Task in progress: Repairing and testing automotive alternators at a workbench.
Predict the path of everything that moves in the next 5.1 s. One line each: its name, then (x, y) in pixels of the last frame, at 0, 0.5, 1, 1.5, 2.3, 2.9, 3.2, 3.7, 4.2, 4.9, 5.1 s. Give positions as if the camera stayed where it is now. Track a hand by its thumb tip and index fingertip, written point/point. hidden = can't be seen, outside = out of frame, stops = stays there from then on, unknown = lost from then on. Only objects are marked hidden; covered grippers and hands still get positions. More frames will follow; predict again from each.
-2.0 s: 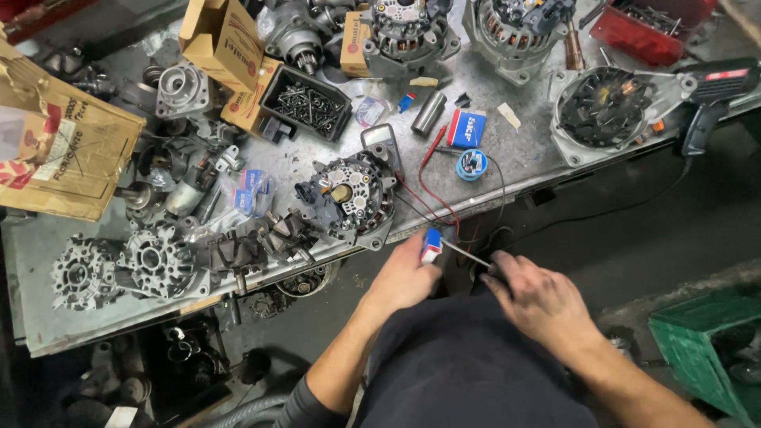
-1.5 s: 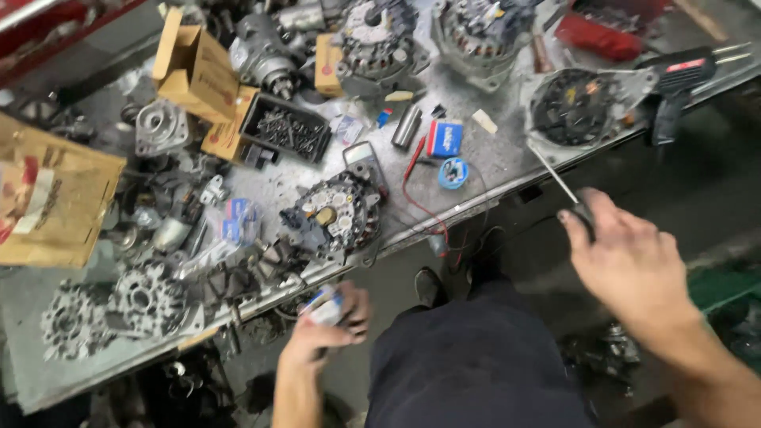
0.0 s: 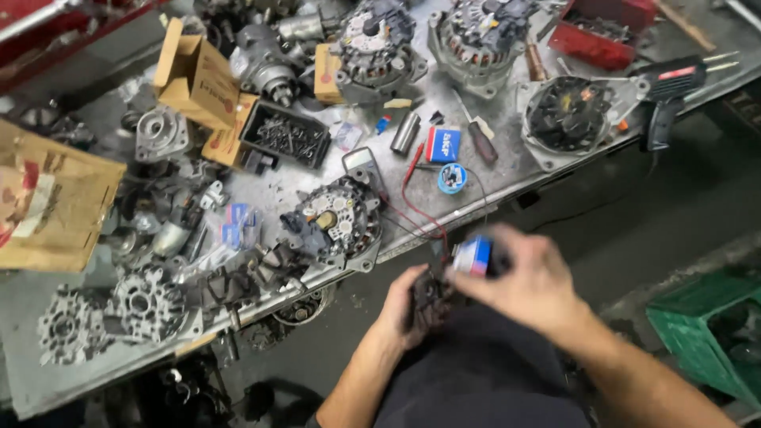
dark-handled screwdriver: (477, 133) (477, 133) (477, 133) (477, 133) (476, 151) (545, 134) (556, 250) (547, 297) (545, 297) (557, 288) (556, 294)
small blue and white bearing box: (472, 256) (437, 112) stops
small steel ball bearing: hidden (439, 300) (449, 285) (439, 265) (443, 273) (439, 279) (448, 282) (465, 288) (467, 288) (476, 290) (480, 295)
clear plastic bearing wrapper: hidden hidden (449, 285) (439, 265) (445, 275) (440, 279) (452, 285) (466, 286) (466, 287) (477, 293) (481, 297)
left hand: (421, 266)/(446, 279) (437, 283)/(442, 266) (439, 279)/(447, 281) (432, 269)/(438, 265) (426, 267)/(430, 263) (419, 271)/(435, 260) (436, 271)/(456, 241) (452, 269)/(474, 247) (454, 271)/(476, 252) (467, 272)/(493, 256) (467, 270)/(495, 259)
right hand: (451, 281)/(472, 239) (446, 298)/(434, 271) (456, 295)/(456, 274) (449, 274)/(454, 256) (481, 181)/(491, 173) (531, 139)/(540, 127) (597, 220)/(574, 225) (575, 290)/(548, 293) (557, 293)/(546, 285) (575, 285)/(560, 293) (577, 287)/(560, 289)

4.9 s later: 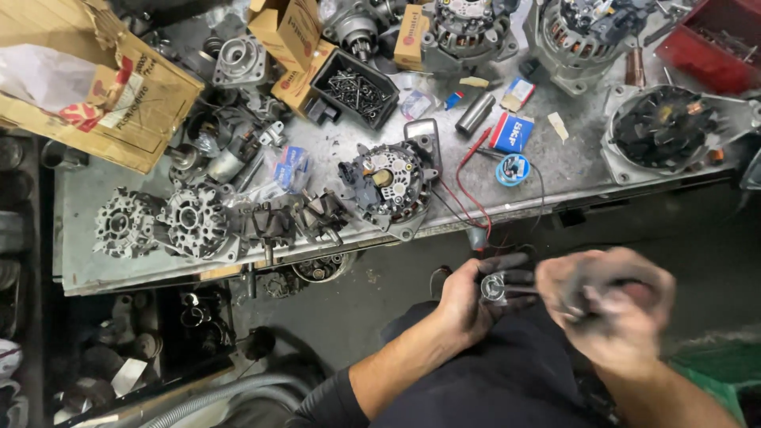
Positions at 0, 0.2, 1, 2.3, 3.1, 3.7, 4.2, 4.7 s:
dark-handled screwdriver: (609, 294) (605, 298) (600, 311) (595, 315) (570, 303) (578, 284) (522, 323) (529, 231)
small steel ball bearing: (493, 287) (496, 293) (496, 293) (495, 283) (480, 292) (471, 279) (464, 270) (471, 242)
clear plastic bearing wrapper: (493, 289) (496, 294) (497, 294) (495, 282) (480, 293) (470, 285) (463, 278) (472, 252)
left hand: (491, 266)/(523, 259) (491, 264)/(524, 263) (461, 240)/(530, 265) (491, 252)/(520, 265) (484, 260)/(504, 274) (492, 282)/(504, 299) (462, 254)/(478, 277) (457, 229)/(477, 233)
right hand: (615, 307)/(591, 312) (618, 309)/(594, 307) (601, 317)/(588, 318) (504, 319)/(497, 285) (511, 310)/(510, 295) (508, 327)/(502, 314) (493, 310)/(507, 297) (501, 230)/(508, 198)

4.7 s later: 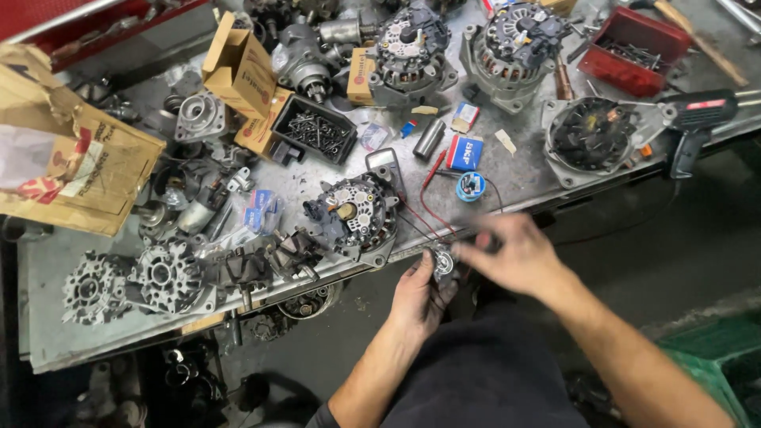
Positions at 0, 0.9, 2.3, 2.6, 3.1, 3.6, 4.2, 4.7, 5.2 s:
dark-handled screwdriver: (485, 241) (505, 260) (496, 133) (507, 143) (523, 146) (556, 174) (543, 174) (544, 159) (542, 162)
small steel ball bearing: (441, 262) (541, 227) (643, 102) (636, 110) (628, 121) hidden hidden hidden hidden
alternator front housing with black rotor: (591, 136) (591, 136) (591, 136) (591, 136) (596, 145) (594, 145) (597, 146) (591, 149) (598, 149)
left hand: (425, 252)/(445, 252) (512, 258)/(504, 236) (500, 149)/(478, 157) (518, 159)/(491, 163) (559, 154)/(540, 172) (600, 184)/(581, 186) (570, 172)/(551, 185) (600, 179)/(551, 168) (590, 184)/(554, 174)
right hand: (462, 245)/(462, 215) (548, 235)/(558, 224) (636, 119)/(640, 88) (633, 124)/(629, 98) (631, 128)/(634, 102) (634, 133)/(624, 112) (624, 142)/(622, 113) (632, 166)/(633, 108) (646, 131)/(664, 86)

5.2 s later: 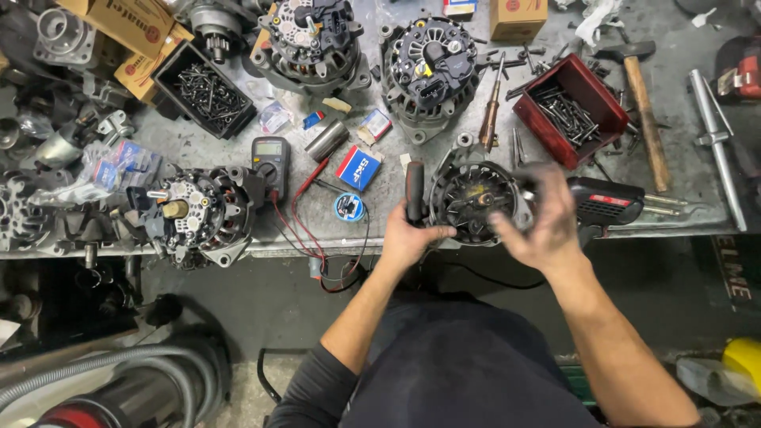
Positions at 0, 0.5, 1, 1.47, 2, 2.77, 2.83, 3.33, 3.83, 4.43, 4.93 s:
dark-handled screwdriver: (415, 195) (412, 193) (402, 188) (405, 184) (419, 192) (397, 200) (397, 200) (397, 200) (397, 200) (397, 200) hidden
steel cylindrical sleeve: (326, 140) (326, 140) (326, 140) (326, 140) (326, 140) (326, 140) (326, 140) (326, 140) (305, 136) (331, 108) (454, 185)
left hand: (453, 232)/(431, 208) (450, 232)/(433, 203) (434, 228)/(403, 203) (423, 228)/(396, 194) (418, 199)/(402, 180) (477, 224)/(477, 192) (477, 220)/(476, 194) (460, 232)/(447, 194) (322, 163)/(299, 145) (334, 119)/(323, 104) (463, 204)/(456, 162)
right hand: (490, 210)/(521, 172) (476, 215)/(471, 181) (476, 219)/(489, 169) (474, 224)/(477, 190) (495, 220)/(496, 190) (583, 182)/(597, 165) (628, 159)/(648, 154) (638, 162)/(672, 143) (602, 130)/(618, 131) (617, 255)/(649, 238) (588, 277)/(601, 257)

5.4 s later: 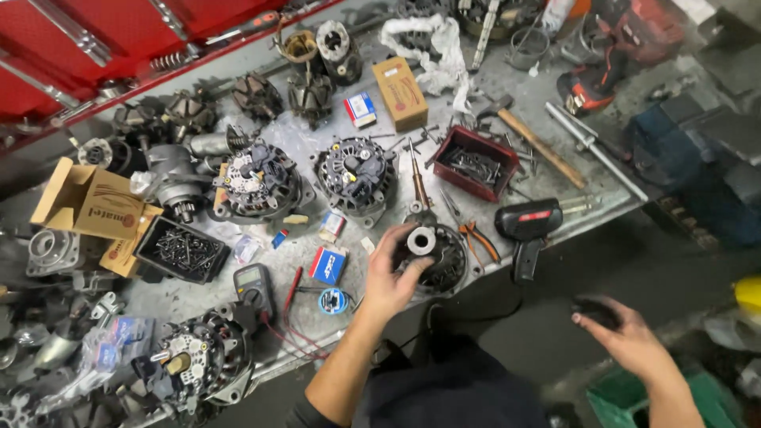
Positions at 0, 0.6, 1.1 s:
steel cylindrical sleeve: (420, 243) (399, 269) hidden
left hand: (427, 259)/(412, 227) (423, 258)/(416, 251) (421, 259)/(414, 251)
right hand: (577, 322)/(580, 306) outside (734, 131)/(732, 131)

